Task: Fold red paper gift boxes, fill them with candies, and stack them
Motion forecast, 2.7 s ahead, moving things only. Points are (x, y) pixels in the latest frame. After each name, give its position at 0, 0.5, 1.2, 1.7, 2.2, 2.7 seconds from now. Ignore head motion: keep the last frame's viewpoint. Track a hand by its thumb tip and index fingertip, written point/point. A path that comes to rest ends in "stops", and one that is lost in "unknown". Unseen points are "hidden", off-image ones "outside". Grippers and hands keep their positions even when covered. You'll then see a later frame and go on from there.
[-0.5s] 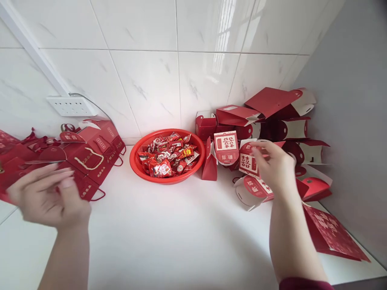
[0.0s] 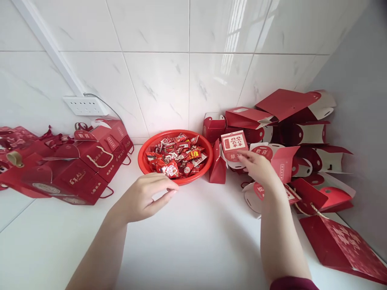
red double-happiness gift box: (234, 148) (247, 139) (182, 220) (185, 229) (190, 217) (187, 215)
left hand: (171, 190)/(178, 191) (168, 182)/(172, 182) (170, 187)/(172, 192) (181, 233)/(176, 222) (177, 210)/(170, 211) (176, 201)/(170, 203)
right hand: (241, 157)/(237, 155) (265, 150)/(287, 136) (188, 210)/(181, 210) (195, 209)/(189, 208) (215, 201)/(213, 203) unknown

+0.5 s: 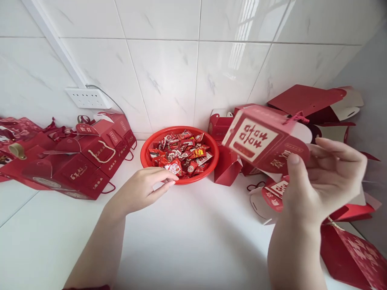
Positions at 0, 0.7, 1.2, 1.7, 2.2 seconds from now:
red double-happiness gift box: (266, 141) (187, 227) (189, 235) (194, 221) (190, 218)
left hand: (172, 184)/(176, 183) (173, 189)/(175, 194) (184, 238)/(178, 226) (180, 212)/(173, 213) (179, 202)/(173, 204)
right hand: (287, 155)/(318, 140) (192, 215)/(185, 215) (199, 213)/(194, 212) (220, 205)/(219, 206) unknown

